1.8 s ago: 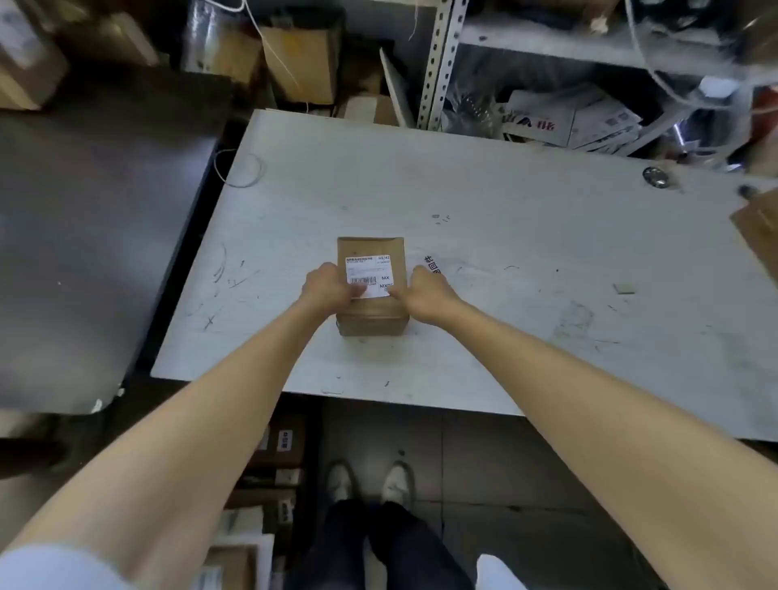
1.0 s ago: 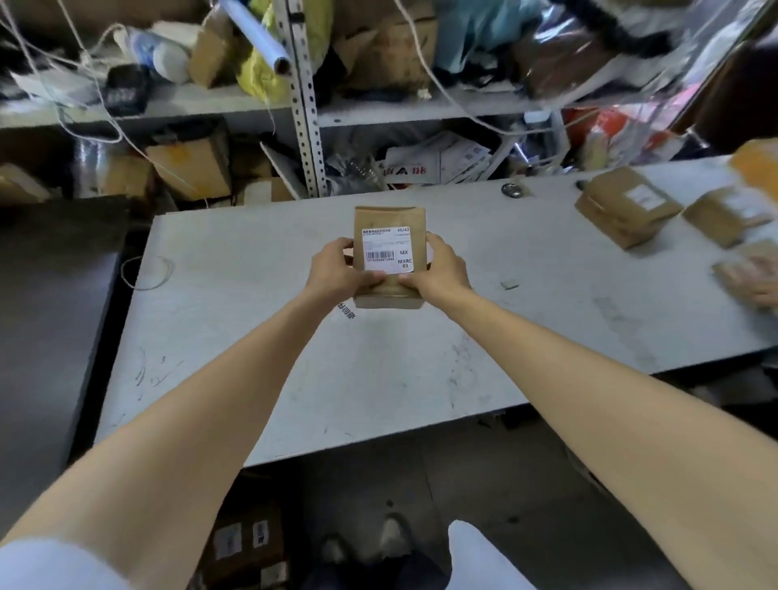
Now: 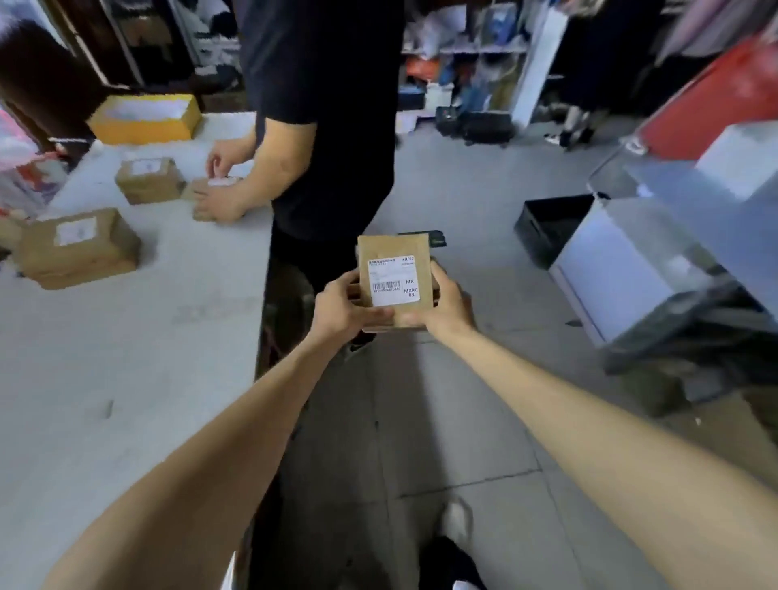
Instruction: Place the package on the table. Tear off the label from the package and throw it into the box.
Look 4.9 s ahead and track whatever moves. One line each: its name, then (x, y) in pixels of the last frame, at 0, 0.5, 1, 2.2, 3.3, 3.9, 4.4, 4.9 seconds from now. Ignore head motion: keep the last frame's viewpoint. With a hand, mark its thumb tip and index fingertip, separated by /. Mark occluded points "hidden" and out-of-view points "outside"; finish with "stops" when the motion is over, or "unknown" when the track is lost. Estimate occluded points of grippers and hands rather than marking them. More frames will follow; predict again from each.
small brown cardboard package: (395, 282) (706, 281) outside outside outside outside stops
white barcode shipping label: (394, 280) (701, 280) outside outside outside stops
left hand: (397, 313)/(372, 275) (699, 301)/(680, 259) outside outside outside outside outside outside
right hand: (400, 318)/(414, 268) (702, 304)/(747, 279) outside outside outside outside outside outside

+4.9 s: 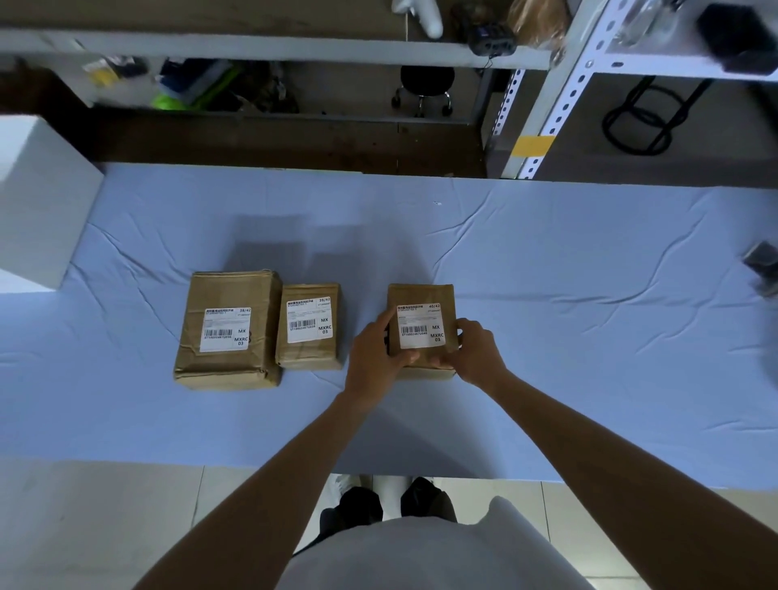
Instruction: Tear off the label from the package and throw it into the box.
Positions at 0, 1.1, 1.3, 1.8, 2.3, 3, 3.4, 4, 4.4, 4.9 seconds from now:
left hand: (417, 357)/(395, 307) (418, 357)/(400, 309) (416, 358)/(408, 322) (417, 356)/(399, 307) (417, 355)/(398, 308) (418, 354)/(403, 316) (416, 354)/(397, 308) (417, 355)/(401, 316) stops
right hand: (434, 360)/(446, 335) (435, 362)/(443, 329) (434, 362)/(443, 337) (436, 374)/(452, 308) (441, 369)/(450, 312) (438, 378)/(448, 312) stops

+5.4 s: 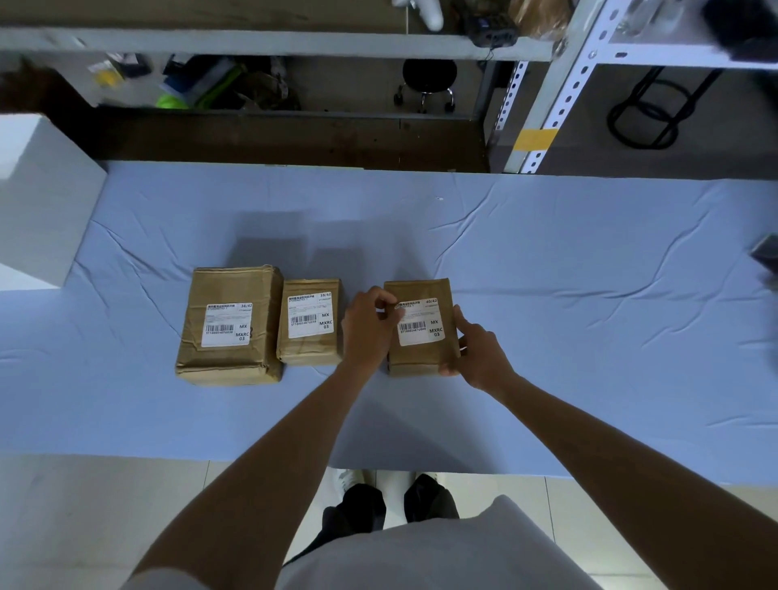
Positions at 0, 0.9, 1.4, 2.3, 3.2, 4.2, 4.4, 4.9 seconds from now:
left hand: (403, 310)/(397, 305) (387, 313)/(390, 302) (403, 307)/(395, 305) (403, 306)/(400, 304) (397, 303)/(394, 308) stops
right hand: (443, 364)/(456, 302) (441, 368)/(454, 304) (437, 371)/(454, 308) (440, 358)/(451, 299) (436, 373)/(454, 305) (433, 377)/(447, 317) stops

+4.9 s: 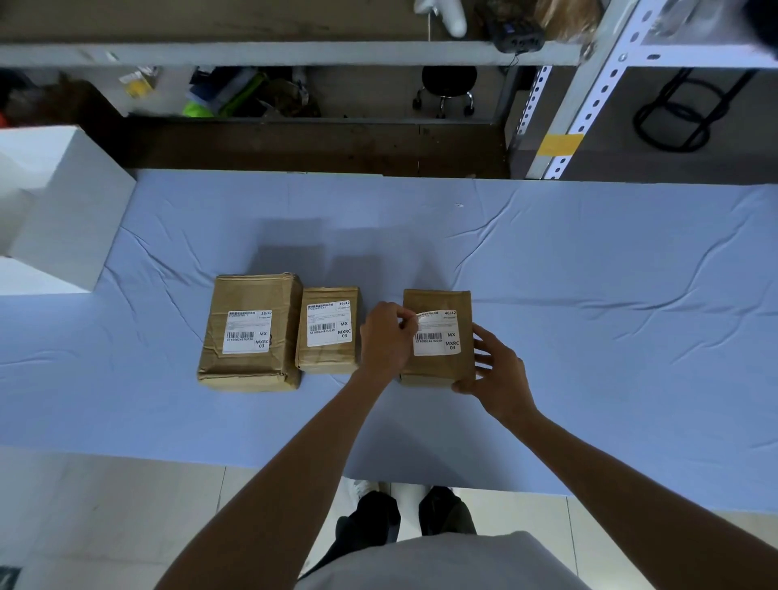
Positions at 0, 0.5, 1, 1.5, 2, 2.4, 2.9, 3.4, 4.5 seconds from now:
left hand: (413, 315)/(411, 319) (416, 315)/(413, 320) (413, 317)/(411, 323) (414, 321)/(414, 326) (420, 323)/(417, 330) (418, 325)/(417, 331) (416, 329)/(417, 333) (418, 331)/(420, 336) (421, 337)/(427, 342)

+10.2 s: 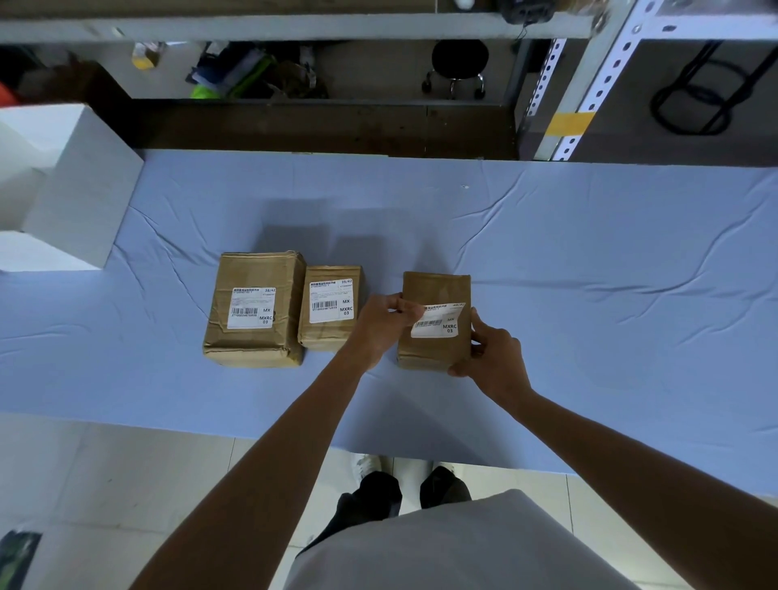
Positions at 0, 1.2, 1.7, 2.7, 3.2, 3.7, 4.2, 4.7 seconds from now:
white barcode shipping label: (436, 320) (438, 322) (438, 323) (441, 322) (447, 315) (436, 314) (433, 310) (418, 288)
left hand: (423, 311)/(423, 317) (426, 314)/(425, 321) (426, 312)/(428, 317) (427, 309)/(429, 314) (424, 302)/(429, 307) (417, 300)/(422, 303) (413, 297)/(416, 300) (393, 284)/(400, 289)
right hand: (452, 374)/(455, 315) (451, 374)/(455, 317) (450, 374)/(456, 315) (450, 373)/(458, 316) (451, 376)/(454, 314) (448, 372)/(464, 338) (449, 350)/(463, 318) (417, 345)/(478, 265)

